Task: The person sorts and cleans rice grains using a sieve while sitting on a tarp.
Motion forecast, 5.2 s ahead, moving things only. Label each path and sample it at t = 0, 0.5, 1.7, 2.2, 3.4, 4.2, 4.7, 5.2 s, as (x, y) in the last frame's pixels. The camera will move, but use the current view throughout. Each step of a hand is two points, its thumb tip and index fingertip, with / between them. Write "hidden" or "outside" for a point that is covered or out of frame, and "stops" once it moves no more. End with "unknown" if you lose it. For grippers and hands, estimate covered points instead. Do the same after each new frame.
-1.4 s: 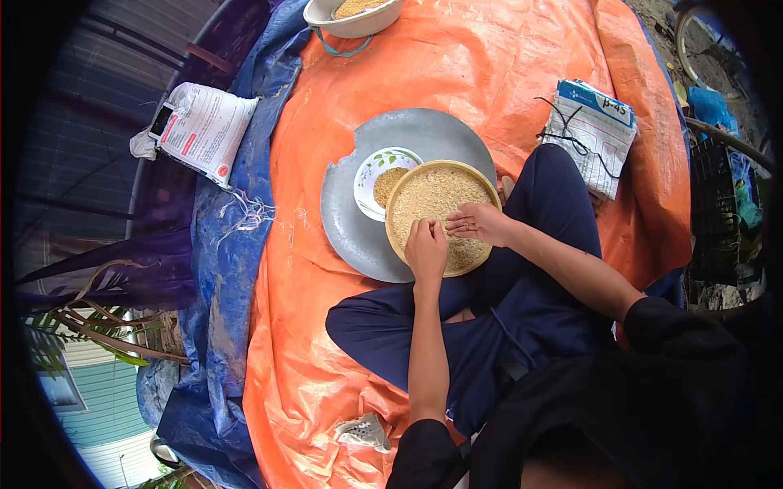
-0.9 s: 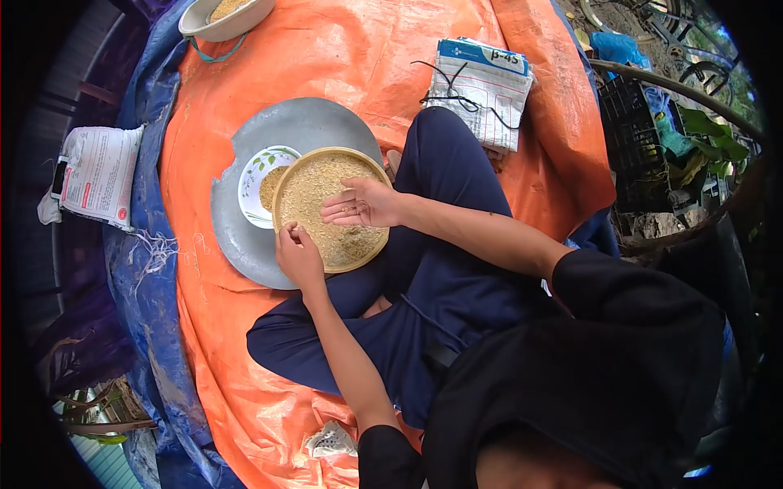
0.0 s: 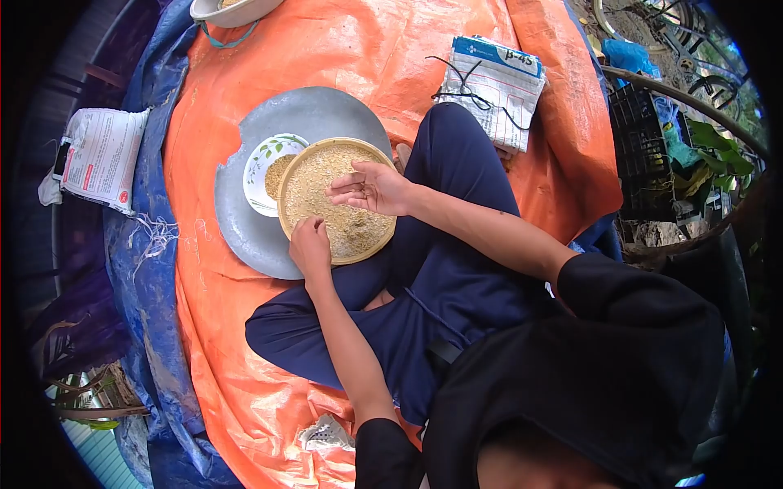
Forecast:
right hand: (355, 161)/(333, 185) (355, 158)/(332, 187) (355, 160)/(334, 192) (354, 175)/(343, 198) (255, 189)/(260, 170) (319, 183)/(312, 171) (344, 178)/(326, 200) (348, 148)/(318, 177)

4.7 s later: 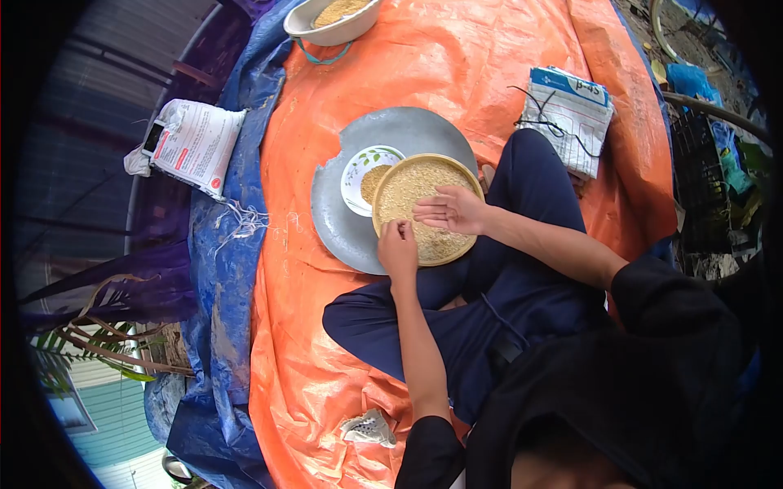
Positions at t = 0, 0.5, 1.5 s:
right hand: (435, 188)/(418, 205) (441, 162)/(413, 184) (433, 171)/(409, 195)

